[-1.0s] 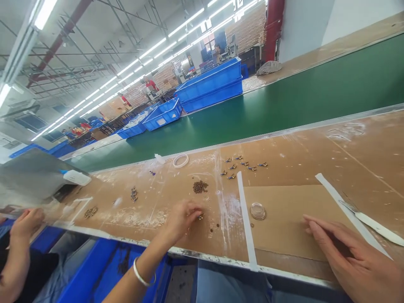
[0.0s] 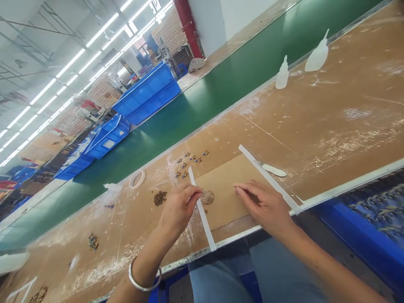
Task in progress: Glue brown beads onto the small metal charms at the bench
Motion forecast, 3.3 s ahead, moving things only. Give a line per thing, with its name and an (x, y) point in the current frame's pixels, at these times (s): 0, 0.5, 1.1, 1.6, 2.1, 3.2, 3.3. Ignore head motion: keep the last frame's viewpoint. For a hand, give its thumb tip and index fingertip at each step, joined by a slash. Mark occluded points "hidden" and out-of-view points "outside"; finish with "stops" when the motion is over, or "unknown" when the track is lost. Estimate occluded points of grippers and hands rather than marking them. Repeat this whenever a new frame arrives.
small blue and gold metal charm: (204, 193) (207, 194) (174, 234) (175, 238) (176, 237) (188, 231) (197, 240)
left hand: (199, 192)/(203, 194) (203, 193)/(204, 198) (170, 234)/(169, 234) (174, 239)/(173, 241) (175, 239)/(175, 241) (181, 239)/(182, 236) (189, 248)/(193, 246)
right hand: (240, 189)/(233, 188) (243, 188)/(235, 186) (241, 192)/(235, 189) (240, 194)/(233, 190) (241, 193)/(234, 190) (235, 217)/(226, 212) (225, 233)/(215, 232)

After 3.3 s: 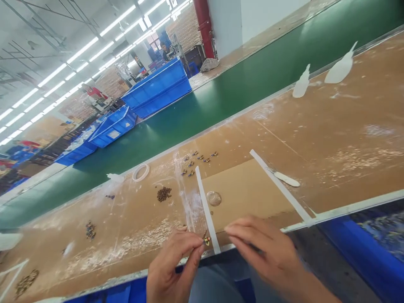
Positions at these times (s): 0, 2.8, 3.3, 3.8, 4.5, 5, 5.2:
small blue and gold metal charm: (206, 240) (181, 167) stops
pile of small metal charms: (90, 230) hidden hidden (160, 234) (157, 223) stops
small blue and gold metal charm: hidden hidden hidden hidden hidden (185, 209) (194, 204)

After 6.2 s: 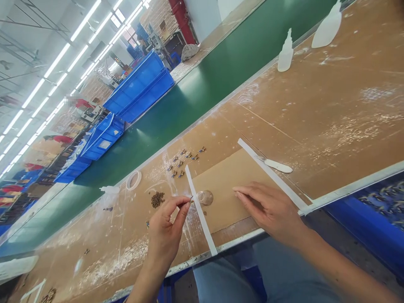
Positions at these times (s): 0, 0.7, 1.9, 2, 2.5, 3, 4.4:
small blue and gold metal charm: (191, 200) (204, 196) (177, 232) (176, 233) (177, 232) (177, 231) (194, 298)
left hand: (187, 204)/(190, 202) (198, 196)/(203, 196) (175, 237)/(176, 235) (175, 236)/(177, 235) (176, 235)/(177, 234) (176, 234)/(180, 235) (203, 297)/(208, 300)
right hand: (242, 195)/(233, 191) (243, 194)/(234, 191) (241, 198)/(234, 193) (241, 198)/(234, 194) (241, 198)/(232, 194) (241, 198)/(232, 194) (222, 287)/(212, 289)

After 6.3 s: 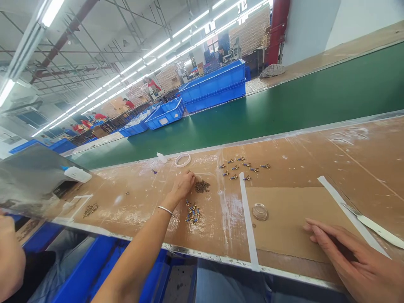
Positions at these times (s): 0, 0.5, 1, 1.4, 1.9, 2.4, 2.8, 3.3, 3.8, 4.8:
left hand: (194, 176)/(195, 180) (218, 226)/(222, 233) (202, 188)/(205, 189) (206, 191)/(207, 193) (209, 233)/(220, 228) (205, 232)/(213, 229) (206, 231)/(214, 227) (194, 201)/(197, 200) (194, 191)/(196, 192) (206, 230)/(208, 238)

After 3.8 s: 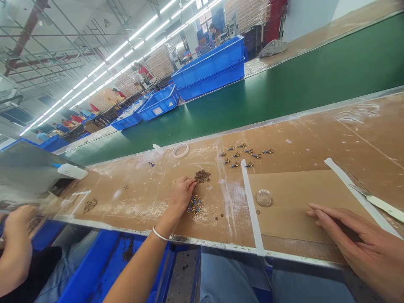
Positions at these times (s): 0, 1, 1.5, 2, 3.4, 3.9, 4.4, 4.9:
small blue and gold metal charm: hidden hidden hidden hidden hidden (191, 209) (195, 209) (264, 240)
left hand: (194, 182)/(196, 183) (208, 219)/(210, 227) (204, 226)/(209, 223) (207, 225)/(212, 222) (215, 223)/(220, 222) (188, 211)/(192, 209) (193, 209)/(191, 206) (254, 242)/(255, 240)

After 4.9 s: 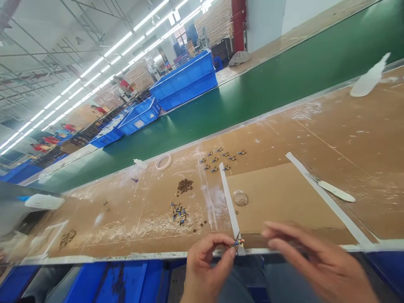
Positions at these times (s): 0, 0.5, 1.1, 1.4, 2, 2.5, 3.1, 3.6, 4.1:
small blue and gold metal charm: (239, 242) (251, 248) (242, 191) (244, 190) (210, 206) (192, 229) stops
left hand: (229, 247)/(231, 245) (249, 253)/(250, 248) (236, 189)/(239, 191) (239, 187)/(241, 190) (208, 208)/(208, 209) (188, 232)/(190, 231) (191, 232)/(193, 232) stops
right hand: (273, 240)/(264, 224) (258, 248)/(250, 249) (279, 205)/(267, 202) (280, 205)/(269, 202) (278, 208)/(270, 204) (273, 212)/(268, 207) stops

